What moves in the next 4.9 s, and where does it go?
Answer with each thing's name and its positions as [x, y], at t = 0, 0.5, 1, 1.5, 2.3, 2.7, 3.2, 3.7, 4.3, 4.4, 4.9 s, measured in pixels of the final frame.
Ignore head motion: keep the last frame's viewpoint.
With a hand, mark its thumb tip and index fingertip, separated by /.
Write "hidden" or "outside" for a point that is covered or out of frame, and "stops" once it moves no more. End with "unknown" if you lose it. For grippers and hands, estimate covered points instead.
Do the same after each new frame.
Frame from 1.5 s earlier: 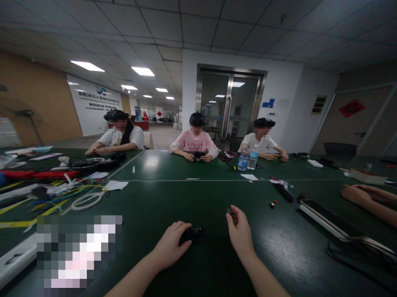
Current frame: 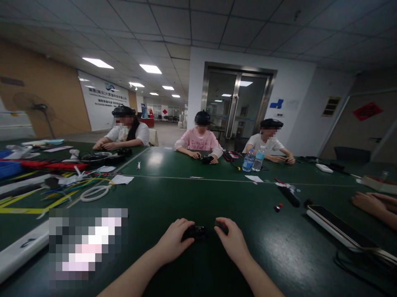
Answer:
small black USB stick: [221, 226] [204, 234] stops
right hand: [217, 227]/[216, 219] [202, 237]/[198, 230] stops

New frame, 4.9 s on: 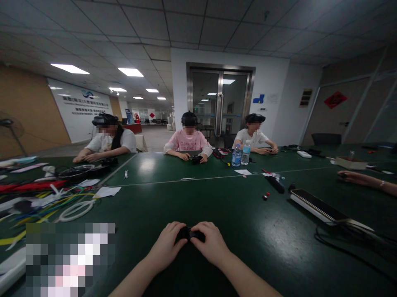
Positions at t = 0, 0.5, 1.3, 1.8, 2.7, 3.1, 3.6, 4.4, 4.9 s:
small black USB stick: [197, 234] [197, 234] [197, 234] [206, 228] [227, 210] [222, 213] [197, 233] stops
right hand: [193, 239]/[190, 232] [193, 239]/[191, 232] [193, 240]/[191, 233] [202, 230]/[199, 223] [224, 210]/[224, 201] [219, 214]/[219, 205] [194, 237]/[190, 230] stops

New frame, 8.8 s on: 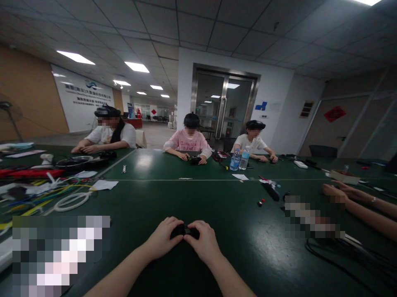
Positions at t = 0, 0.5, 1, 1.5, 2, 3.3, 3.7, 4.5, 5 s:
small black USB stick: [193, 233] [193, 232] [193, 233] [195, 229] [211, 218] [197, 226] [192, 231] stops
right hand: [187, 236]/[187, 228] [188, 237]/[187, 229] [189, 236]/[186, 229] [191, 232]/[189, 225] [206, 219]/[206, 211] [194, 228]/[193, 219] [189, 235]/[186, 228] stops

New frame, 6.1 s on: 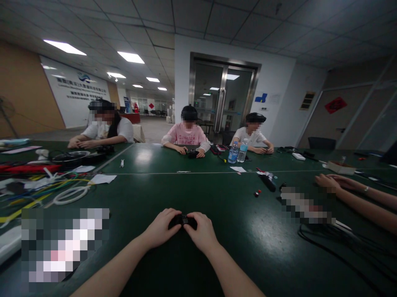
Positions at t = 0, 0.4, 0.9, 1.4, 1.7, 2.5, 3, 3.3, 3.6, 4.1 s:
small black USB stick: [190, 221] [190, 222] [191, 222] [197, 217] [211, 207] [223, 200] [221, 201] [219, 202] [212, 205] [192, 219]
right hand: [187, 225]/[186, 217] [186, 227]/[185, 218] [187, 225]/[185, 219] [193, 218]/[192, 213] [208, 208]/[208, 202] [221, 200]/[223, 193] [218, 201]/[219, 195] [216, 202]/[218, 196] [209, 206]/[209, 200] [188, 221]/[186, 215]

